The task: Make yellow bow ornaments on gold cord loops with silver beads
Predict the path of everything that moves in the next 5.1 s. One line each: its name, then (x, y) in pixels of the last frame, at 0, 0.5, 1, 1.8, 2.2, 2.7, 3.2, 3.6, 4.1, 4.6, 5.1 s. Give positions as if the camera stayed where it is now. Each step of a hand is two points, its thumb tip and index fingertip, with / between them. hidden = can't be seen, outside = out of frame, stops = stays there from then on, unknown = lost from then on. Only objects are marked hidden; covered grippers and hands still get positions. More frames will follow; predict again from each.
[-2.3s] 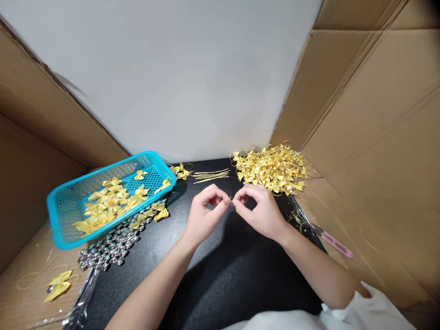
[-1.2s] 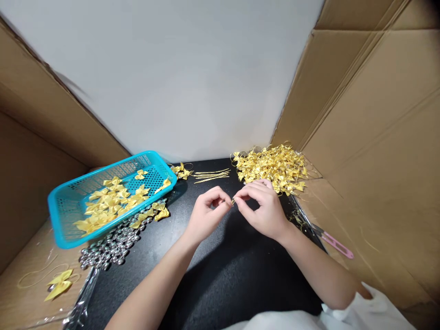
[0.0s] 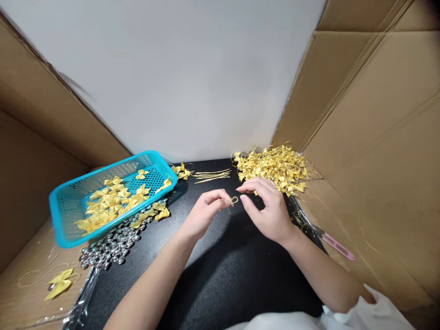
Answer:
gold cord loop: (233, 201) (228, 195) (230, 198) (229, 203) (228, 205) (230, 207) (229, 209) stops
left hand: (229, 202)/(228, 209) (226, 196)/(226, 204) (229, 199)/(229, 207) (232, 203)/(228, 212) (233, 206)/(227, 215) (236, 208)/(228, 216) (234, 208)/(228, 216) (233, 209)/(227, 217) stops
right hand: (243, 195)/(237, 195) (236, 201)/(227, 198) (235, 199)/(228, 201) (232, 205)/(228, 203) (230, 208)/(228, 206) (230, 211)/(232, 208) (229, 212)/(232, 210) (228, 213)/(234, 210) (228, 213)/(235, 209) (227, 214)/(235, 209) (227, 215)/(232, 211)

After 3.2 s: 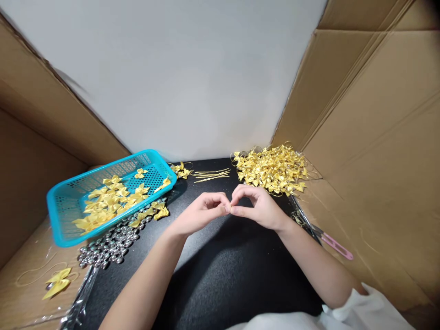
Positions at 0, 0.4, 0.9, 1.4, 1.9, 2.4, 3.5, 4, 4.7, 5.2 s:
right hand: (228, 212)/(232, 209) (227, 212)/(233, 209) (228, 212)/(235, 209) (227, 214)/(235, 209) (227, 215)/(232, 211) (227, 217)/(235, 213) (237, 203)/(245, 202) (240, 209)/(245, 197) (234, 205)/(237, 205) (239, 204)/(243, 204)

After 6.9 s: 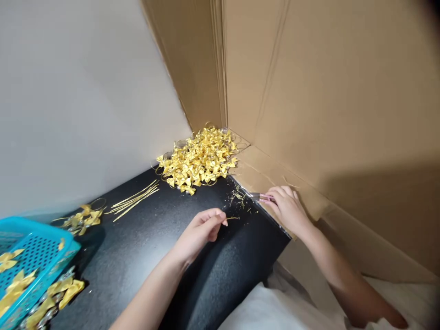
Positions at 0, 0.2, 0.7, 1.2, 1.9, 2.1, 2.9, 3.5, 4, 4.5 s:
gold cord loop: (232, 218) (239, 207) (244, 204) (245, 202) (245, 202) (245, 203) hidden hidden outside (153, 314)
pink thread snips: (265, 197) (270, 200) (255, 220) (253, 217) (252, 212) (252, 213) (274, 194) (276, 199) stops
left hand: (228, 213)/(225, 226) (236, 205)/(234, 217) (245, 204)/(240, 216) (244, 202)/(240, 213) (247, 202)/(243, 214) (247, 201)/(243, 213) (207, 185)/(209, 195) (103, 240)/(104, 257) outside outside/(120, 322)
right hand: (264, 199)/(265, 198) (269, 202)/(265, 204) (261, 217)/(248, 225) (257, 214)/(246, 223) (255, 209)/(247, 218) (255, 209)/(246, 218) (273, 195)/(272, 190) (150, 267)/(151, 254) outside/(144, 295) (164, 294)/(174, 264)

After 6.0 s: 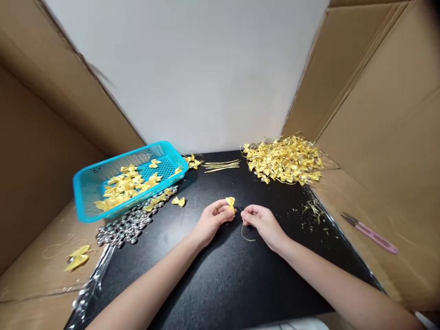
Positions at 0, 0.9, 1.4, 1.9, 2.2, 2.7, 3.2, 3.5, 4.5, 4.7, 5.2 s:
gold cord loop: (244, 235) (245, 230) (245, 233) (246, 237) (246, 235) (253, 236) hidden hidden hidden hidden hidden
yellow ribbon bow: (231, 204) (236, 217) (234, 217) (239, 226) (237, 223) (234, 216) stops
left hand: (235, 211)/(233, 203) (233, 214)/(234, 216) (232, 215)/(232, 211) (238, 224)/(241, 220) (236, 223)/(233, 223) (233, 218)/(234, 212) (235, 220)/(236, 211) stops
right hand: (238, 212)/(242, 217) (241, 214)/(242, 224) (241, 216)/(239, 224) (242, 222)/(245, 230) (246, 213)/(246, 220) (246, 219)/(247, 227) (241, 222)/(243, 232) stops

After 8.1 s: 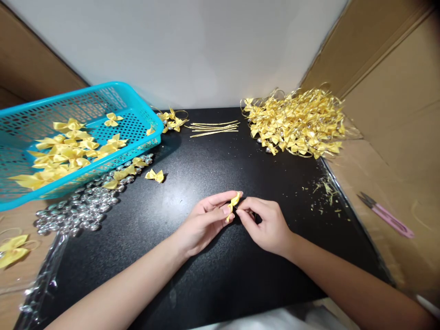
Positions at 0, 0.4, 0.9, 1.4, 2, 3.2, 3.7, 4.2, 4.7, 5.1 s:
right hand: (240, 211)/(239, 222) (239, 208)/(237, 218) (236, 210)/(235, 219) (236, 210)/(235, 221) (236, 208)/(237, 214) (237, 207)/(237, 213) (236, 208)/(236, 214) (235, 207)/(236, 212) (241, 202)/(239, 205) (238, 207)/(231, 211)

